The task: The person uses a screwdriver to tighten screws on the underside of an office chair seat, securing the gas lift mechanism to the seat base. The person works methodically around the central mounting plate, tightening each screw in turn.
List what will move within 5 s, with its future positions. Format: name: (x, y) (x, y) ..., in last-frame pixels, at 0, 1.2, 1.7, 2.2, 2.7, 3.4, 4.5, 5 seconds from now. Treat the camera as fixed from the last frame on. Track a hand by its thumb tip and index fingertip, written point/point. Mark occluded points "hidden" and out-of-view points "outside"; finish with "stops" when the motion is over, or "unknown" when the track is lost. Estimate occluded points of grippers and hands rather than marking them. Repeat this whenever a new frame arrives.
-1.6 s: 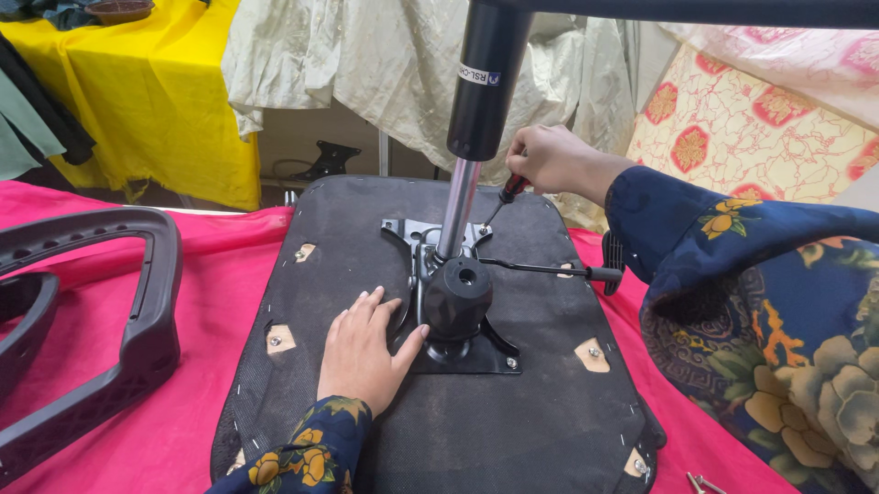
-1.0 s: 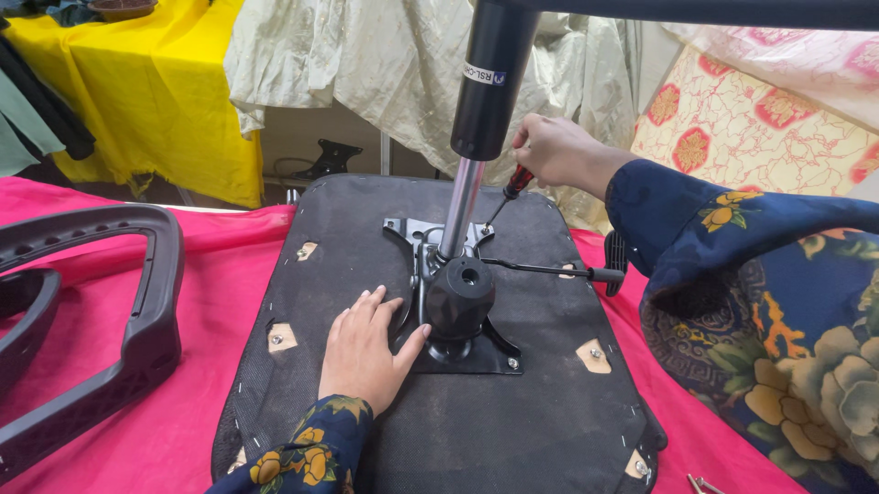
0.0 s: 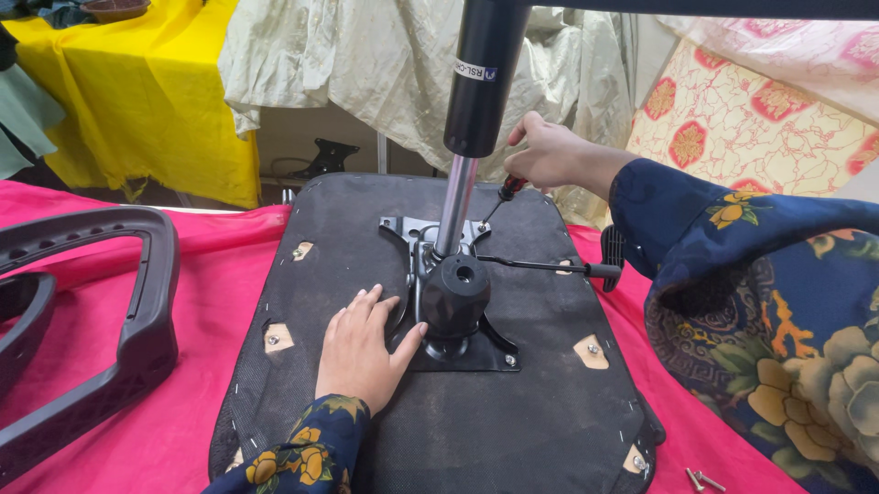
right hand: (513, 167)/(521, 143) (521, 164)/(532, 140) (509, 160)/(517, 161) (519, 158)/(519, 149) (519, 159)/(520, 150) (512, 159)/(516, 149) (517, 157)/(526, 158) (505, 169)/(513, 155)

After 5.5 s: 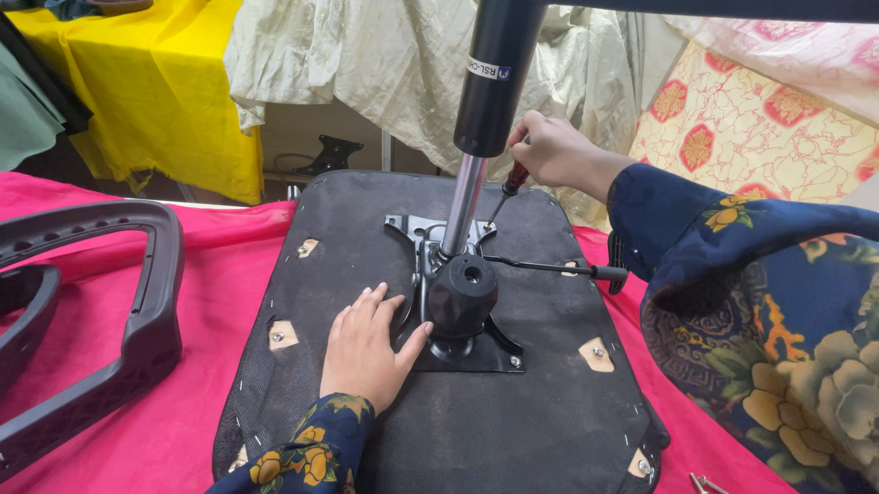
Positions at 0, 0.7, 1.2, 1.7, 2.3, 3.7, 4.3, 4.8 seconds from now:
red and black screwdriver: (511, 187) (518, 189) (512, 187) (510, 187) (509, 189) (517, 194) (516, 197) (522, 201)
right hand: (519, 148)/(523, 146) (528, 153)/(536, 158) (517, 159)/(520, 151) (516, 154)/(519, 146) (516, 156)/(515, 150) (522, 161)/(533, 169) (513, 173)/(529, 177) (525, 175)/(531, 178)

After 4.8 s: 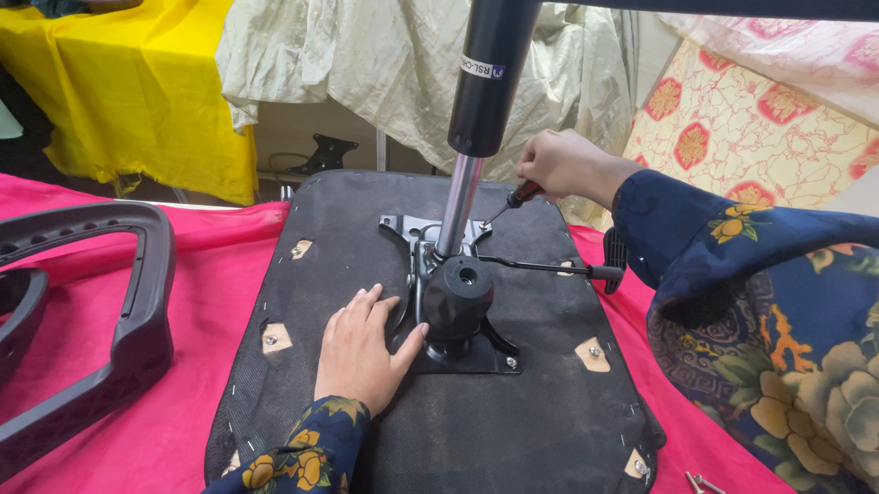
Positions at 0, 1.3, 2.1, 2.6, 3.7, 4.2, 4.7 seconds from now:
red and black screwdriver: (518, 199) (514, 188) (474, 208) (474, 208) (513, 205) (595, 328) (719, 417)
right hand: (521, 173)/(526, 176) (498, 219)/(508, 219) (487, 225)/(489, 214) (488, 229)/(489, 217) (513, 223)/(518, 213) (568, 330)/(572, 332) (671, 428)/(686, 432)

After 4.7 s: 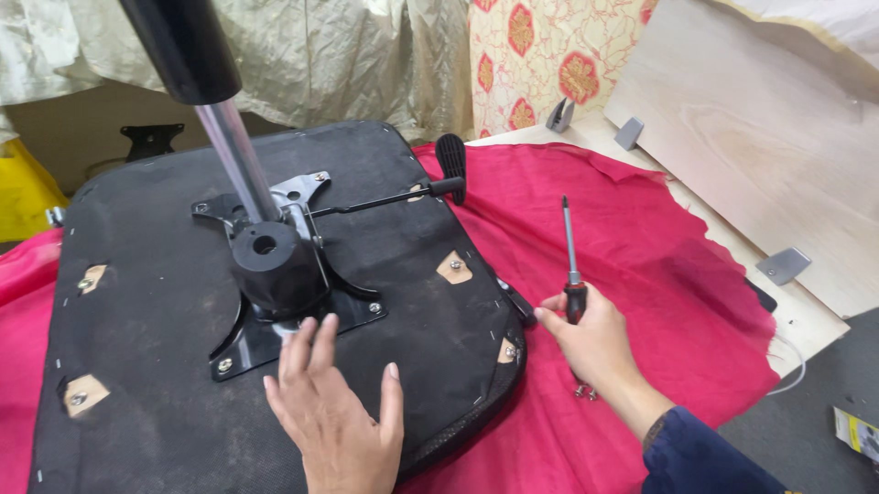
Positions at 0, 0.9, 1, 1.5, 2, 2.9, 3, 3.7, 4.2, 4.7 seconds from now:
red and black screwdriver: (574, 285) (592, 306) (584, 294) (474, 339) (432, 428) (262, 457) (242, 446) (168, 430) (147, 432) (178, 330)
small silver screw: hidden hidden (558, 323) (433, 383) hidden hidden hidden hidden hidden hidden
left hand: (388, 364)/(327, 321) (452, 356)/(421, 312) (452, 352)/(418, 312) (423, 380)/(427, 367) outside/(339, 467) outside outside outside/(11, 414) (48, 330)/(79, 314) (170, 240)/(185, 232)
right hand: (539, 310)/(553, 309) (569, 331)/(582, 331) (557, 326)/(568, 326) (444, 389)/(472, 390) (399, 481)/(427, 482) outside outside/(238, 491) (147, 481)/(168, 471) (119, 482)/(145, 476) (149, 362)/(171, 364)

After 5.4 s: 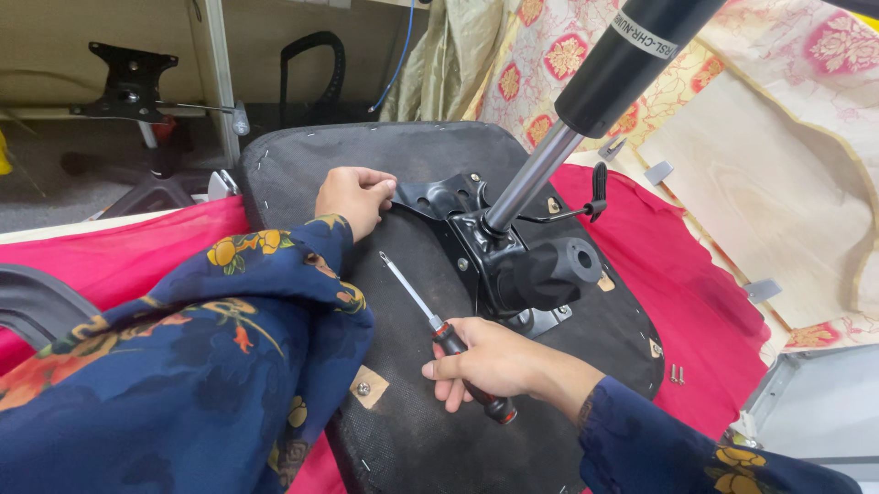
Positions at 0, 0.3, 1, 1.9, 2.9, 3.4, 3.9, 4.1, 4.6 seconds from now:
red and black screwdriver: (441, 329) (439, 331) (457, 157) (428, 147) (431, 131) (434, 126) (427, 123) (428, 124) (418, 117)
small silver screw: (393, 193) (391, 198) (393, 190) (384, 180) stops
right hand: (427, 369)/(442, 364) (424, 368)/(441, 364) (472, 169)/(473, 140) (441, 135)/(450, 125) (433, 107)/(445, 95) (458, 98)/(454, 71) (443, 83)/(456, 67) (440, 83)/(463, 78) (427, 66)/(435, 45)

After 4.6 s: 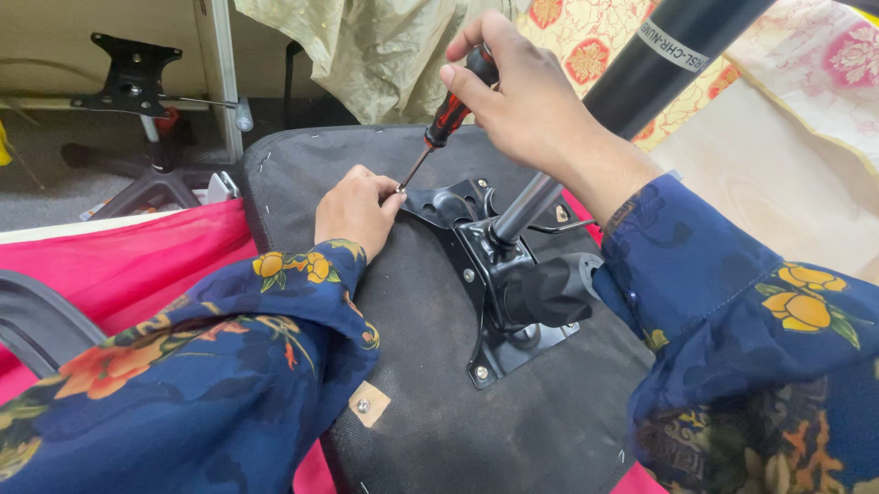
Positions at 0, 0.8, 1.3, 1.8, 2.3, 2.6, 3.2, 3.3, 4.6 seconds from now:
left hand: (402, 194)/(398, 191) (408, 191)/(398, 185) (401, 189)/(403, 181) (400, 188)/(399, 183) (414, 248)/(378, 192) (407, 330)/(372, 265) (433, 418)/(355, 315) (431, 423)/(354, 320) (428, 421)/(360, 331)
right hand: (453, 77)/(463, 55) (469, 71)/(468, 38) (446, 72)/(440, 43) (457, 70)/(456, 55) (449, 52)/(449, 40) (451, 49)/(442, 22) (448, 72)/(442, 57) (436, 59)/(437, 51) (446, 51)/(430, 51)

